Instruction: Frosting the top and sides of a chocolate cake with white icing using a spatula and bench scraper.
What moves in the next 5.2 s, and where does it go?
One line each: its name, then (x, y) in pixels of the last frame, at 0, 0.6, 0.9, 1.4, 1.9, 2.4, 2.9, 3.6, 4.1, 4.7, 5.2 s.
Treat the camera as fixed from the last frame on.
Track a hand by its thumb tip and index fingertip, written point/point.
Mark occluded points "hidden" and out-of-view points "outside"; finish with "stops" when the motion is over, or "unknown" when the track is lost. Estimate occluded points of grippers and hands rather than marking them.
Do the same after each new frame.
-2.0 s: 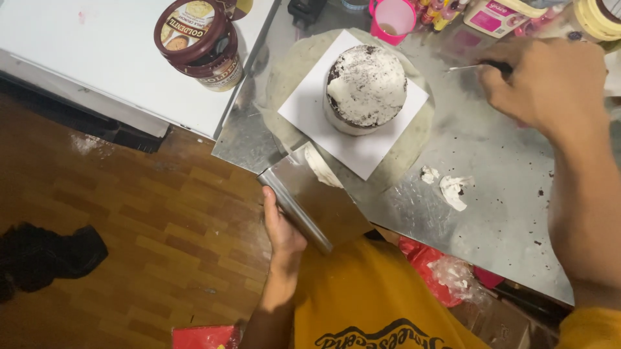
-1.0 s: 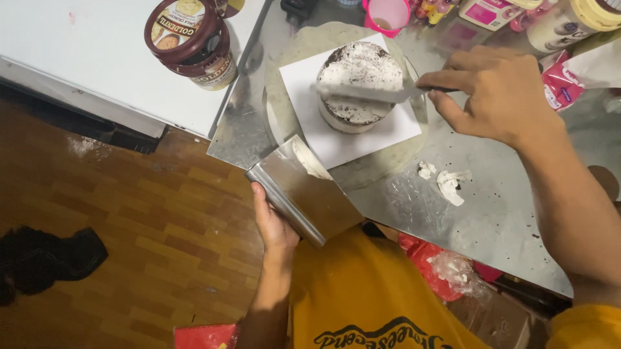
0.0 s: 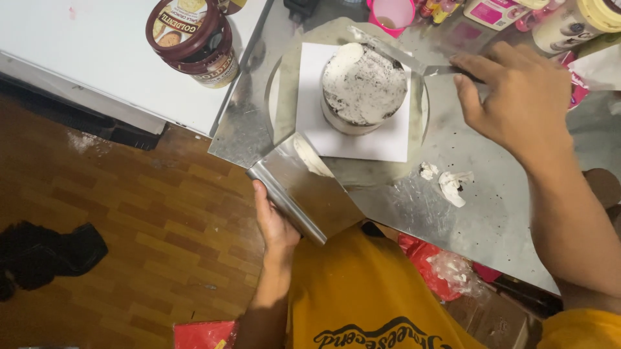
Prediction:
metal icing spatula with black handle: (415, 65) (424, 79) (408, 117) (412, 103) (383, 129) (400, 151) (445, 53) (393, 38) (342, 84) (446, 121) (424, 173)
steel bench scraper: (306, 188) (313, 193) (302, 185) (305, 190) (307, 194) (300, 186) (317, 194) (309, 185) (302, 175) (318, 183) (299, 187)
left hand: (254, 186)/(277, 169) (264, 189)/(285, 179) (250, 185)/(275, 168) (254, 190)/(275, 171) (247, 181)/(275, 166) (241, 157)/(270, 160) (265, 176)/(292, 166) (257, 171)/(282, 158) (246, 167)/(276, 155) (266, 143)/(299, 147) (256, 144)/(285, 139)
right hand: (461, 79)/(461, 68) (473, 92)/(469, 80) (451, 122)/(439, 111) (448, 108)/(440, 96) (432, 134)/(418, 123) (448, 150)/(437, 138) (503, 59)/(498, 50) (434, 23)/(446, 9) (403, 90)/(383, 74) (485, 126)/(475, 113) (468, 170)/(450, 172)

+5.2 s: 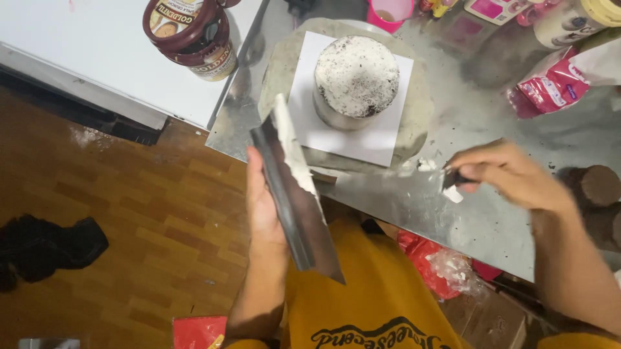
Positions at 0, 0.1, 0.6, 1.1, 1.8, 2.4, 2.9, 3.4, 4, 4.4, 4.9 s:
metal icing spatula with black handle: (422, 175) (430, 142) (406, 69) (384, 112) (384, 62) (394, 95) (410, 82) (402, 70) (392, 84) (403, 74) (415, 76)
steel bench scraper: (294, 189) (290, 187) (294, 171) (302, 181) (295, 179) (290, 178) (284, 172) (299, 184) (293, 174) (288, 179) (288, 180)
left hand: (251, 146)/(280, 141) (243, 156)/(273, 147) (242, 163)/(270, 146) (252, 168)/(279, 158) (241, 172)/(266, 157) (237, 172)/(261, 154) (231, 169)/(252, 154) (245, 175)/(270, 159) (241, 167)/(263, 153) (232, 173)/(256, 154) (234, 174)/(257, 155)
right hand: (466, 173)/(448, 175) (481, 151)/(463, 144) (458, 79)/(449, 68) (440, 112)/(421, 105) (432, 61)/(425, 58) (447, 94)/(427, 81) (483, 88)/(464, 76) (463, 80)/(453, 72) (443, 92)/(428, 80) (456, 88)/(443, 75) (464, 93)/(459, 86)

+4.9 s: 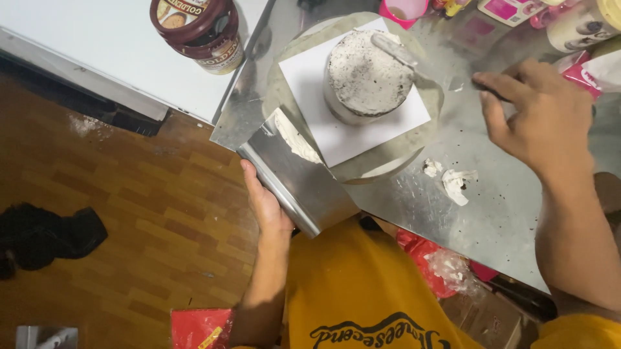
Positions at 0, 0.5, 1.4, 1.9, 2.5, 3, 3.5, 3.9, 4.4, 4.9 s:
metal icing spatula with black handle: (435, 75) (396, 131) (442, 48) (414, 30) (387, 12) (371, 55) (407, 80) (416, 60) (439, 74) (360, 112)
steel bench scraper: (296, 174) (309, 178) (314, 171) (322, 177) (313, 175) (312, 179) (278, 159) (292, 173) (287, 169) (345, 179)
white-frosted chocolate cake with board and turntable: (367, 80) (370, 79) (367, 72) (369, 59) (376, 70) (373, 76) (362, 75) stops
left hand: (242, 165)/(265, 147) (251, 161)/(279, 148) (262, 148)/(290, 139) (269, 156)/(295, 146) (256, 155)/(285, 146) (256, 152)/(284, 146) (222, 151)/(254, 132) (237, 157)/(269, 141) (232, 153)/(267, 140) (292, 133)/(320, 145)
right hand: (484, 95)/(479, 88) (441, 152)/(427, 137) (514, 56)/(498, 40) unknown

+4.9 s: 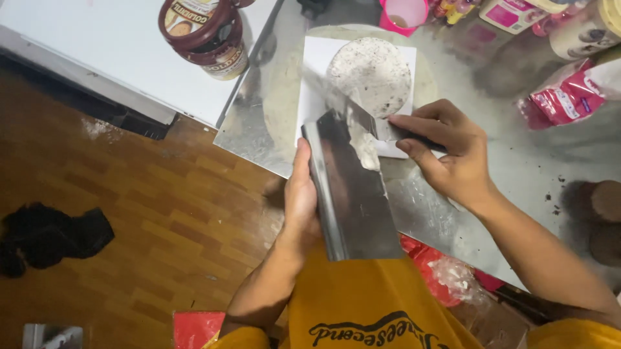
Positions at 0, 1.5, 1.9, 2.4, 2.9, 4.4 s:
metal icing spatula with black handle: (367, 120) (430, 82) (450, 99) (427, 73) (434, 82) (466, 129)
steel bench scraper: (351, 186) (303, 169) (301, 169) (302, 168) (304, 169) (313, 186)
left hand: (300, 140)/(327, 152) (254, 153)/(284, 142) (253, 152)/(283, 141) (254, 151)/(282, 140) (255, 151)/(284, 140) (268, 160)/(294, 156)
right hand: (402, 144)/(398, 118) (494, 87)/(479, 66) (554, 113)/(529, 94) (509, 86)/(464, 65) (509, 91)/(469, 71) (522, 140)/(508, 129)

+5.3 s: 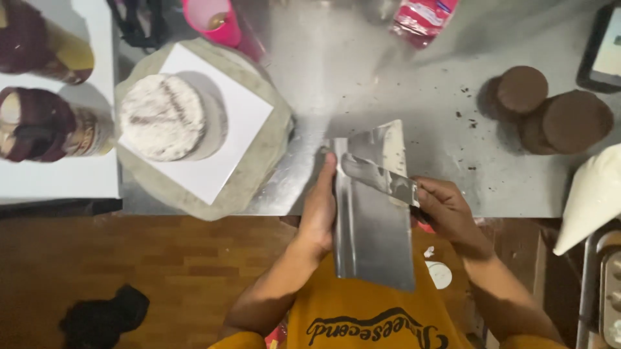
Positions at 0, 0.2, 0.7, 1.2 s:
metal icing spatula with black handle: (396, 185) (437, 171) (394, 149) (387, 155)
steel bench scraper: (374, 206) (347, 182) (329, 154) (334, 159)
left hand: (323, 155)/(351, 161) (308, 145)/(330, 149) (315, 131)/(299, 124) (320, 143)/(299, 132)
right hand: (422, 194)/(405, 200) (455, 184)/(449, 185) (407, 158)/(402, 139) (363, 133)/(353, 119)

